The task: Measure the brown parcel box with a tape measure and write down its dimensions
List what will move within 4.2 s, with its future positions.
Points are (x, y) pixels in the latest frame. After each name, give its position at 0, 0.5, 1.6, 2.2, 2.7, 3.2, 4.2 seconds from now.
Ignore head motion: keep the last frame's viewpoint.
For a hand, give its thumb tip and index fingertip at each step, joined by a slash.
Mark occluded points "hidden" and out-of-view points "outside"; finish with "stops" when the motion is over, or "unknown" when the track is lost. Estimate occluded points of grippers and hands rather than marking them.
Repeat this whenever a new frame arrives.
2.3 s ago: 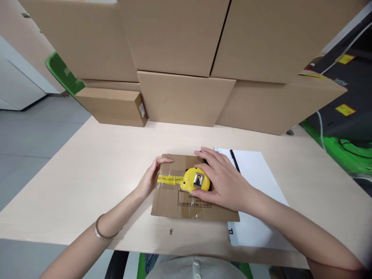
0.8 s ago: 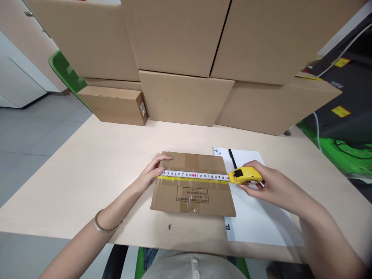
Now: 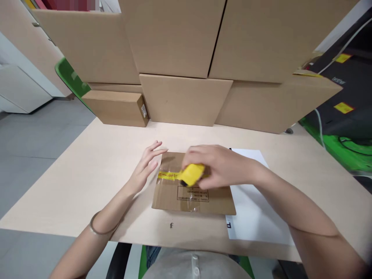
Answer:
yellow tape measure: (191, 174) (222, 209) (209, 142) (229, 205) (239, 163) (243, 148) (266, 161)
brown parcel box with yellow tape: (194, 184) (194, 184) (194, 184) (194, 184) (192, 180) (199, 171) (199, 174)
left hand: (158, 163)/(169, 156) (200, 217)/(200, 210) (209, 235)/(221, 211) (186, 206)/(190, 186) (163, 156)/(173, 152) (166, 194)/(155, 149) (163, 195)/(163, 160)
right hand: (198, 180)/(185, 175) (228, 210)/(215, 209) (218, 144)/(203, 140) (239, 209)/(226, 196) (239, 162)/(239, 169) (239, 154)/(238, 145) (260, 168)/(260, 163)

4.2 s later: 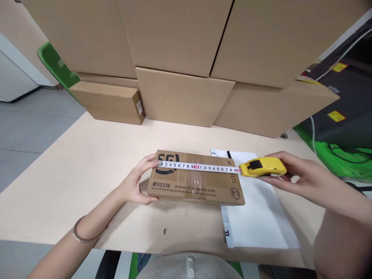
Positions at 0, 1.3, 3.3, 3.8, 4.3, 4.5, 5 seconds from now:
yellow tape measure: (263, 167) (188, 184) (188, 188) stops
brown parcel box with yellow tape: (196, 178) (191, 200) (190, 194) stops
black pen: (229, 155) (229, 155) (255, 176) (253, 175) (255, 173) (245, 164) (224, 165)
left hand: (157, 201)/(158, 163) (159, 176)/(162, 153) (164, 163)/(168, 165) unknown
right hand: (259, 177)/(259, 170) (182, 188)/(172, 159) (224, 183)/(234, 181) (223, 182)/(232, 183) (224, 181)/(233, 181) (224, 174)/(235, 179) (231, 164)/(237, 173)

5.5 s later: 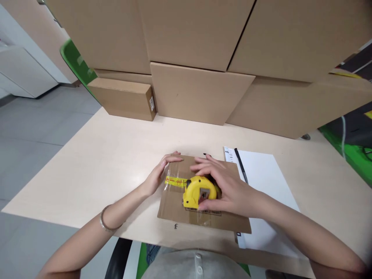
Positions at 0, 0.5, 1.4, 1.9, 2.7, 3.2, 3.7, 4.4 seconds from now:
yellow tape measure: (200, 193) (177, 175) (266, 187) (182, 178) (233, 196) (223, 146) (218, 145) (245, 215)
left hand: (164, 159)/(180, 160) (160, 160)/(180, 159) (170, 174)/(179, 161) (157, 168)/(180, 160) (215, 252)/(219, 230) (217, 255)/(232, 228) (217, 257)/(230, 226) (181, 181)/(180, 164)
right hand: (196, 207)/(192, 180) (173, 184)/(167, 166) (259, 195)/(258, 187) (187, 181)/(173, 177) (238, 203)/(226, 200) (231, 149)/(216, 146) (228, 149)/(213, 146) (253, 220)/(241, 210)

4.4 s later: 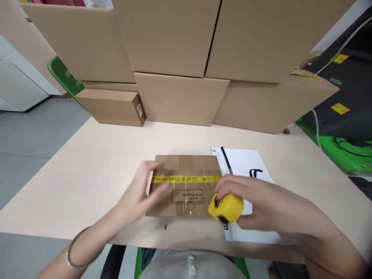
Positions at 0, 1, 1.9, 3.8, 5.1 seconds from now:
yellow tape measure: (226, 208) (195, 159) hidden (186, 179) (186, 179)
brown parcel box with yellow tape: (187, 186) (201, 184) (200, 183) (187, 177) (185, 177)
black pen: (227, 160) (227, 160) (227, 160) hidden (240, 165)
left hand: (165, 180)/(165, 165) (161, 208)/(147, 157) (161, 207)/(163, 169) (161, 155)/(168, 153) (158, 153)/(165, 151)
right hand: (232, 211)/(221, 202) (192, 168)/(182, 150) unknown

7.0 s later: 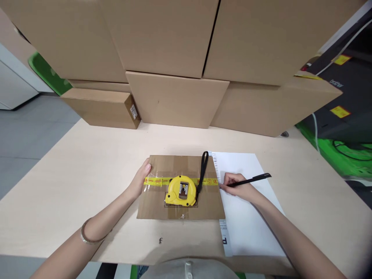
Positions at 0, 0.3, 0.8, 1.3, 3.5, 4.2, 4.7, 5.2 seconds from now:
yellow tape measure: (181, 191) (181, 191) (181, 191) (181, 191) (181, 191) (185, 190) (190, 173) (155, 175)
black pen: (248, 181) (248, 180) (248, 180) (248, 180) (210, 173) stops
right hand: (218, 185)/(230, 188) (219, 185)/(230, 188) (221, 186)/(231, 187) (221, 186)/(231, 187) (233, 166)/(237, 172) (179, 207)/(182, 179) (179, 181)/(185, 164) (152, 184)/(146, 167)

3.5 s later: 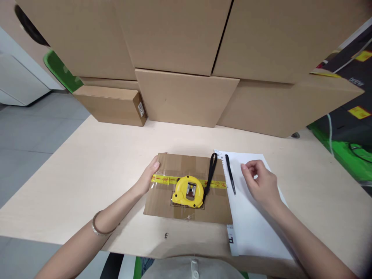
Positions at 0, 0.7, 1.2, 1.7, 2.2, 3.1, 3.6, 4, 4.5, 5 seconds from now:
yellow tape measure: (189, 191) (192, 187) (198, 170) (164, 171) (247, 178) (165, 171) (222, 208) (217, 210) (219, 210) (214, 202)
right hand: (240, 165)/(244, 172) (186, 204)/(188, 176) (187, 178)/(192, 161) (160, 180)/(153, 164) (241, 189)/(236, 172) (170, 176)/(155, 167) (229, 211)/(210, 204) (222, 211)/(210, 216) (227, 208)/(213, 214) (222, 199)/(209, 206)

